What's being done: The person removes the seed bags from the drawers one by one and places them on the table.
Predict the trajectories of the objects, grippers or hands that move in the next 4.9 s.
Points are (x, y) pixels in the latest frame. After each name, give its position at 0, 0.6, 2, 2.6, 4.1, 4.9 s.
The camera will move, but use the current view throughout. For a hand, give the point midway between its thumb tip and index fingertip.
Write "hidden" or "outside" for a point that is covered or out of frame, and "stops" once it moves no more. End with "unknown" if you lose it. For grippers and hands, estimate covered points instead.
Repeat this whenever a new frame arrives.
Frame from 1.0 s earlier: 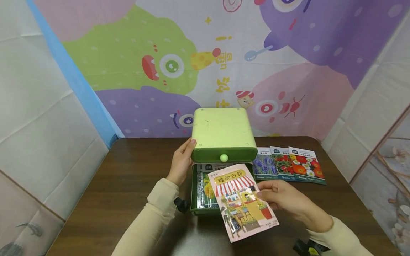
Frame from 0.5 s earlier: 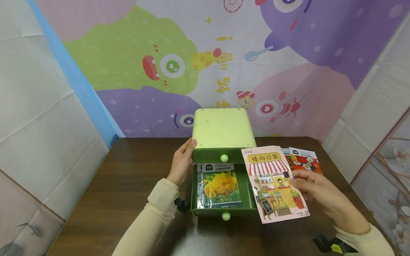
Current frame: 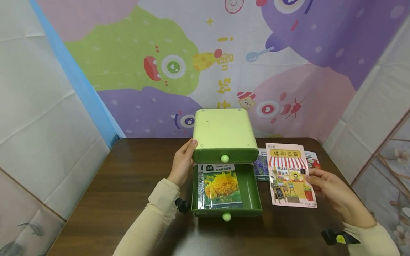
pink seed packet with shop illustration: (290, 176) (277, 188) (276, 201) (276, 202) (275, 190) (275, 190)
right hand: (296, 174) (284, 186) (283, 200) (284, 201) (255, 168) (225, 179)

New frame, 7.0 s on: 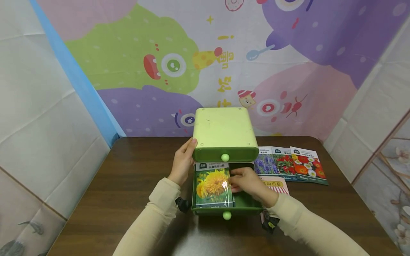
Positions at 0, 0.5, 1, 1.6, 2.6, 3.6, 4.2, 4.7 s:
yellow sunflower seed packet: (213, 185) (214, 184) (219, 183) (228, 187) (264, 192) hidden (304, 200) (305, 202)
right hand: (227, 173) (225, 181) (230, 176) (239, 181) (273, 184) unknown

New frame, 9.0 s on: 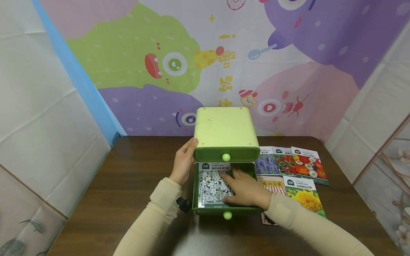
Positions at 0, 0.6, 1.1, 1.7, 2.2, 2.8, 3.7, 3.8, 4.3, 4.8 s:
white flower seed packet: (215, 185) (214, 185) (215, 185) (215, 185) (214, 184) (215, 185) (220, 182) (222, 183) (228, 185) (239, 191)
right hand: (217, 183) (215, 182) (217, 173) (220, 169) (226, 166) (226, 174) (234, 176) (236, 175) (243, 177) (255, 184)

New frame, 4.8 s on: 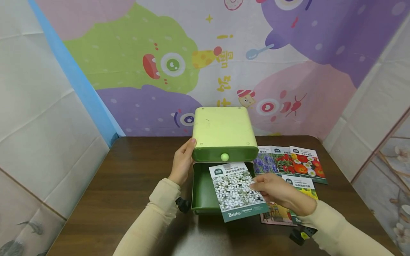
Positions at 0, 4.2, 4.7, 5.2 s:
white flower seed packet: (238, 191) (320, 201) stops

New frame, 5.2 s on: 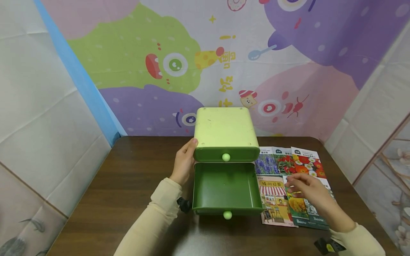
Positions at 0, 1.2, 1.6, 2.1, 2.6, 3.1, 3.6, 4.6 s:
green drawer with round knob: (227, 190) (227, 190) (227, 190) (228, 190) (228, 189) (228, 187) (227, 182) (224, 169)
right hand: (281, 176) (230, 215) (225, 220) (221, 215) (221, 210) (222, 206) (221, 192) (218, 170)

